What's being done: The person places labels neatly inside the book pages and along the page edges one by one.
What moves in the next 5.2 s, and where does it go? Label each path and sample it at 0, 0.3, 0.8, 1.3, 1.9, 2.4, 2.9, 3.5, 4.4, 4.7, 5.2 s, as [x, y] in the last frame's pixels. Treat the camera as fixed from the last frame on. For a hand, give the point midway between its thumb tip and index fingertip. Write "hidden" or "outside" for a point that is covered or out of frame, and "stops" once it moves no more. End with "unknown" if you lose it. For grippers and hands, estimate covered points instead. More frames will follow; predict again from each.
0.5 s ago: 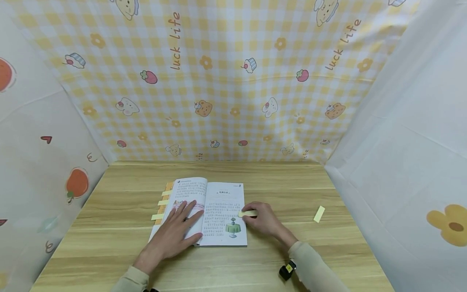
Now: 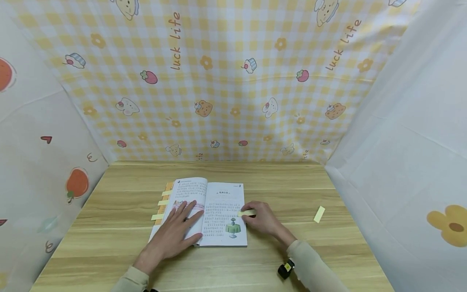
right hand: [239, 216] [239, 217] [239, 216] [240, 216] [241, 216] [242, 217] [239, 223] [238, 227] stops

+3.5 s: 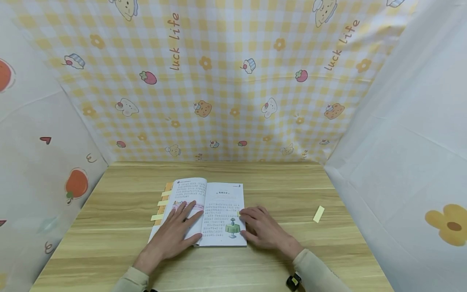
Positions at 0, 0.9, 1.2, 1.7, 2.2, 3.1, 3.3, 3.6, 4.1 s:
right hand: [238, 227] [234, 226] [234, 226] [236, 227] [239, 227] [242, 228] [243, 227] [244, 225] [250, 222]

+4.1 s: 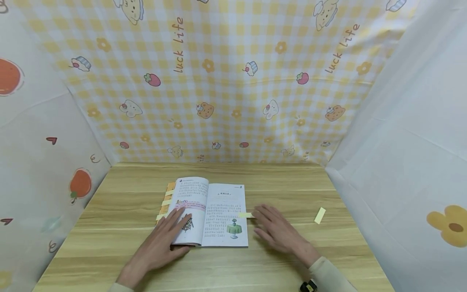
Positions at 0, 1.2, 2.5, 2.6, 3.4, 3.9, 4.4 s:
illustrated paperback book: [205, 214] [205, 213] [209, 209] [209, 208] [222, 213] stops
left hand: [186, 233] [178, 230] [183, 224] [183, 223] [202, 223] [217, 232] unknown
right hand: [252, 223] [258, 220] [264, 218] [264, 217] [270, 216] [271, 217] unknown

